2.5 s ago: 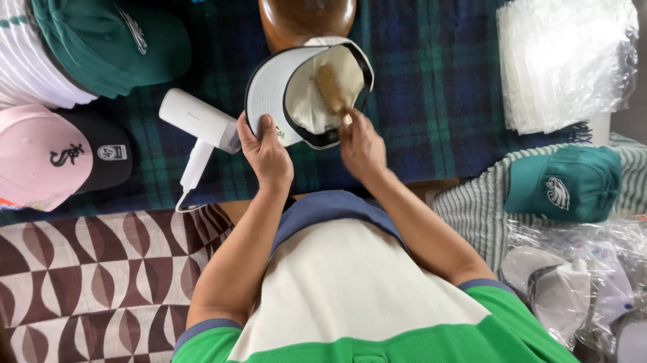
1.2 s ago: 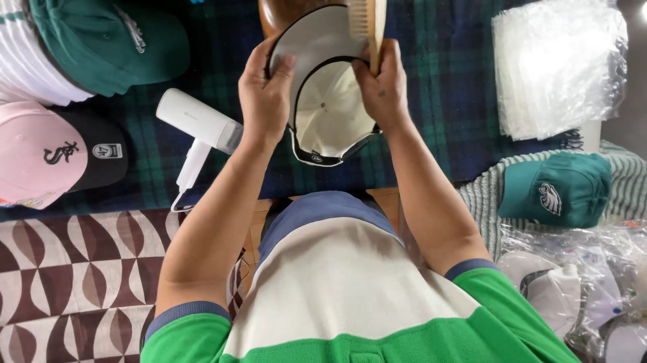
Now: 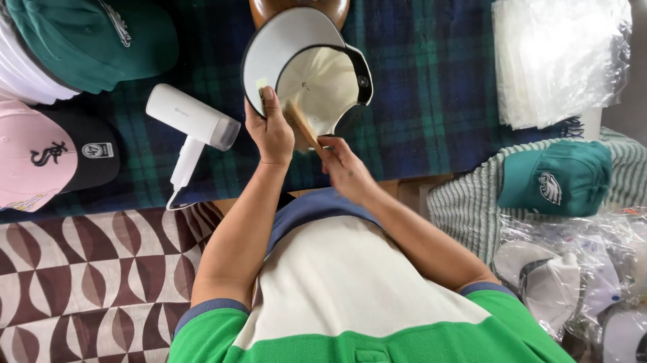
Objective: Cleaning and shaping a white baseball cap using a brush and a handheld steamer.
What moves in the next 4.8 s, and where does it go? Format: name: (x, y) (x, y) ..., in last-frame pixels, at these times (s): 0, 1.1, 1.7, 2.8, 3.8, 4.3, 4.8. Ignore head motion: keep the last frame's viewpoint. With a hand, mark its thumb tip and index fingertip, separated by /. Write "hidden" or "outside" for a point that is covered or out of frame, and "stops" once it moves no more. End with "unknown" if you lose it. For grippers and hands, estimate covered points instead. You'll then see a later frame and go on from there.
white baseball cap with black brim: (306, 79) (328, 84) (319, 75) (328, 86) (320, 124) (317, 104) (316, 109)
wooden brush: (304, 129) (334, 104) (335, 102) (337, 95) (338, 100) (343, 106) (304, 130)
left hand: (271, 91)/(259, 76) (325, 42)/(324, 34) (317, 31)/(313, 21) (301, 61)/(300, 44) (296, 174)/(279, 158) (307, 153)/(302, 149) (313, 157)/(306, 156)
right hand: (329, 152)/(320, 142) (349, 123)/(349, 118) (356, 128)/(352, 111) (353, 122)/(352, 115) (364, 110)/(366, 110) (355, 131)/(360, 103) (324, 149)/(321, 139)

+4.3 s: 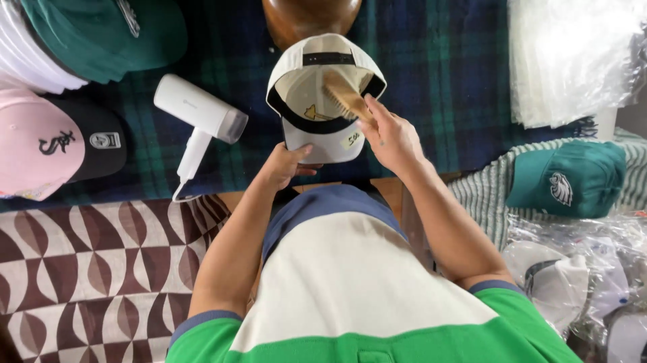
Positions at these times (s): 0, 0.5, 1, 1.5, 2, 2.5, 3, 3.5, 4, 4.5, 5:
white baseball cap with black brim: (323, 98) (322, 103) (331, 102) (333, 108) (320, 95) (332, 103) (323, 105) (319, 91) (320, 110) (307, 75) (314, 76)
wooden brush: (350, 100) (310, 124) (309, 115) (355, 94) (321, 109) (316, 106) (353, 104) (337, 111) (320, 20) (333, 93) (335, 90)
left hand: (312, 147)/(307, 144) (318, 151)/(311, 150) (322, 156)/(313, 153) (322, 158)/(314, 155) (309, 150)/(302, 150) (311, 158)/(304, 153) (286, 136)/(279, 125) (284, 104)/(279, 96) (300, 67)/(292, 74) (263, 74)/(263, 72) (270, 82)/(277, 87)
right hand: (362, 126)/(368, 97) (330, 143)/(327, 134) (323, 137)/(321, 127) (356, 113)/(356, 95) (337, 129)/(334, 121) (330, 133)/(327, 116) (364, 124)/(362, 105) (350, 135)/(351, 120) (336, 67)/(349, 67) (337, 130)/(345, 117) (343, 128)/(345, 105)

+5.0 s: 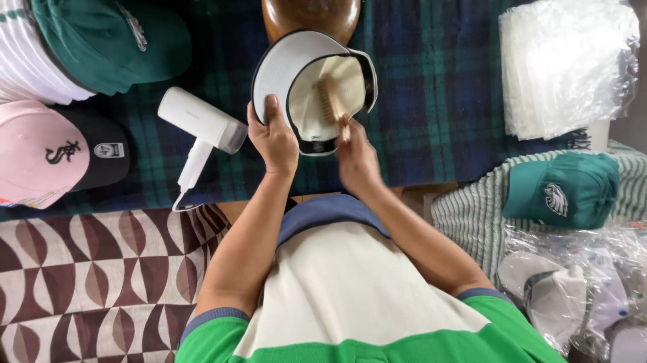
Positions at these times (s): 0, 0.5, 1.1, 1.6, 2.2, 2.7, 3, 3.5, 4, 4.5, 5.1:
white baseball cap with black brim: (313, 91) (312, 84) (317, 81) (330, 78) (335, 67) (308, 85) (343, 117) (339, 131) (342, 132) (321, 105) (311, 101)
wooden brush: (334, 104) (347, 121) (332, 123) (320, 131) (313, 117) (335, 105) (291, 123) (313, 114) (347, 101) (337, 166) (385, 124)
left hand: (271, 96)/(278, 101) (269, 88)/(272, 90) (280, 81)/(275, 75) (301, 49)/(299, 32) (317, 26)/(316, 9) (270, 55)/(274, 46) (297, 132)/(282, 99) (300, 150)/(286, 123) (303, 163)/(294, 132) (259, 126)/(266, 121) (290, 159)/(296, 141)
right hand: (342, 140)/(343, 118) (353, 145)/(353, 128) (341, 144)/(339, 135) (351, 147)/(346, 131) (356, 135)/(350, 132) (370, 138)/(368, 130) (326, 145)/(331, 130) (336, 139)/(340, 126) (355, 124)/(361, 117) (350, 178)/(356, 167) (379, 138)/(391, 133)

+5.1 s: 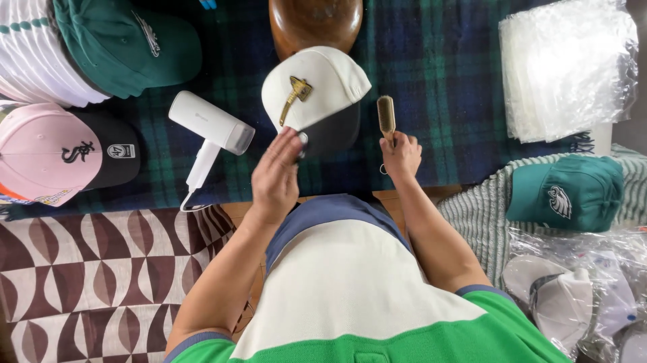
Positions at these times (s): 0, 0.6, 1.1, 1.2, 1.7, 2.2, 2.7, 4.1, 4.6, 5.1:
white baseball cap with black brim: (315, 99) (316, 128) (323, 114) (322, 80) (318, 11) (317, 14) (321, 105) stops
left hand: (295, 155)/(301, 137) (269, 121)/(257, 118) (268, 97)/(265, 78) (264, 60)/(267, 47) outside outside (266, 74)/(275, 66) (290, 44)/(297, 48) (266, 36)/(272, 44) (283, 135)/(284, 131)
right hand: (382, 140)/(394, 135) (357, 89)/(361, 97) (368, 89)/(365, 76) (375, 55)/(372, 48) outside (366, 32)/(358, 40) (367, 79)/(363, 82) (315, 35)/(307, 45) (345, 45)/(335, 38) (353, 137)/(354, 129)

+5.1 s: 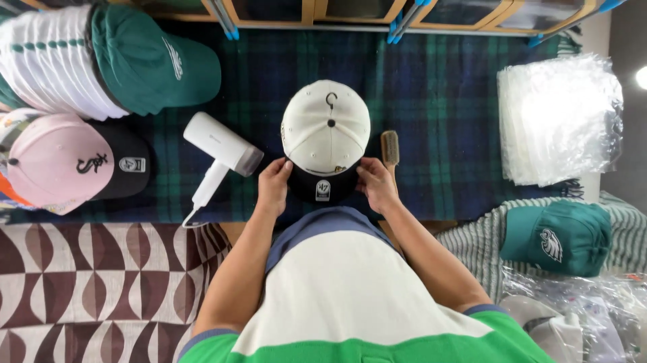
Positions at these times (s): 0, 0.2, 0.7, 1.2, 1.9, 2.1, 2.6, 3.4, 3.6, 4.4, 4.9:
wooden brush: (390, 156) (390, 156) (390, 156) (369, 122) (363, 76) (334, 84) (373, 92) (364, 116) (369, 95) (340, 74) (380, 137)
left hand: (290, 161)/(291, 157) (266, 162)/(257, 157) (230, 183)/(203, 162) (309, 87)/(312, 78) (287, 91)/(298, 87) (282, 104)/(283, 93) (309, 114)/(303, 91) (307, 115)/(302, 92) (305, 114)/(301, 91) (304, 96)/(304, 84) (278, 107)/(287, 103)
right hand: (357, 168)/(358, 161) (375, 157)/(374, 150) (388, 170)/(407, 159) (384, 158)/(384, 140) (381, 101)/(379, 85) (359, 97)/(352, 89) (389, 122)/(391, 103) (378, 151)/(372, 138) (379, 127)/(385, 110) (363, 91)/(356, 96) (385, 158)/(384, 151)

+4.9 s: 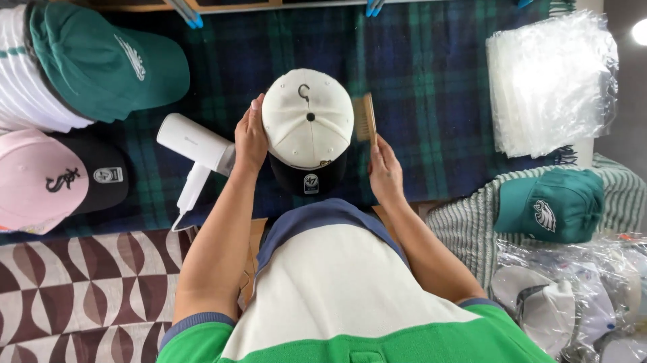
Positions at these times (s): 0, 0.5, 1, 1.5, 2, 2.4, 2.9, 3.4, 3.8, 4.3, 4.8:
wooden brush: (368, 123) (374, 131) (372, 120) (342, 75) (263, 104) (262, 76) (332, 68) (309, 73) (283, 91) (251, 140) (308, 96)
left hand: (254, 104)/(265, 96) (272, 162)/(279, 167) (273, 162)/(279, 169) (273, 162)/(282, 170) (298, 129)/(292, 106) (258, 101)/(244, 83) (320, 74)/(319, 75) (287, 88)/(286, 74) (272, 116)/(261, 95) (250, 157)/(241, 148) (291, 122)/(287, 93)
right hand: (374, 146)/(373, 137) (382, 158)/(381, 150) (370, 161)/(373, 138) (355, 87)/(358, 103) (295, 147)/(295, 122) (301, 130)/(307, 133) (309, 147)/(307, 137) (316, 133)/(312, 122) (312, 125)/(312, 115) (319, 121)/(317, 113) (321, 131)/(320, 111)

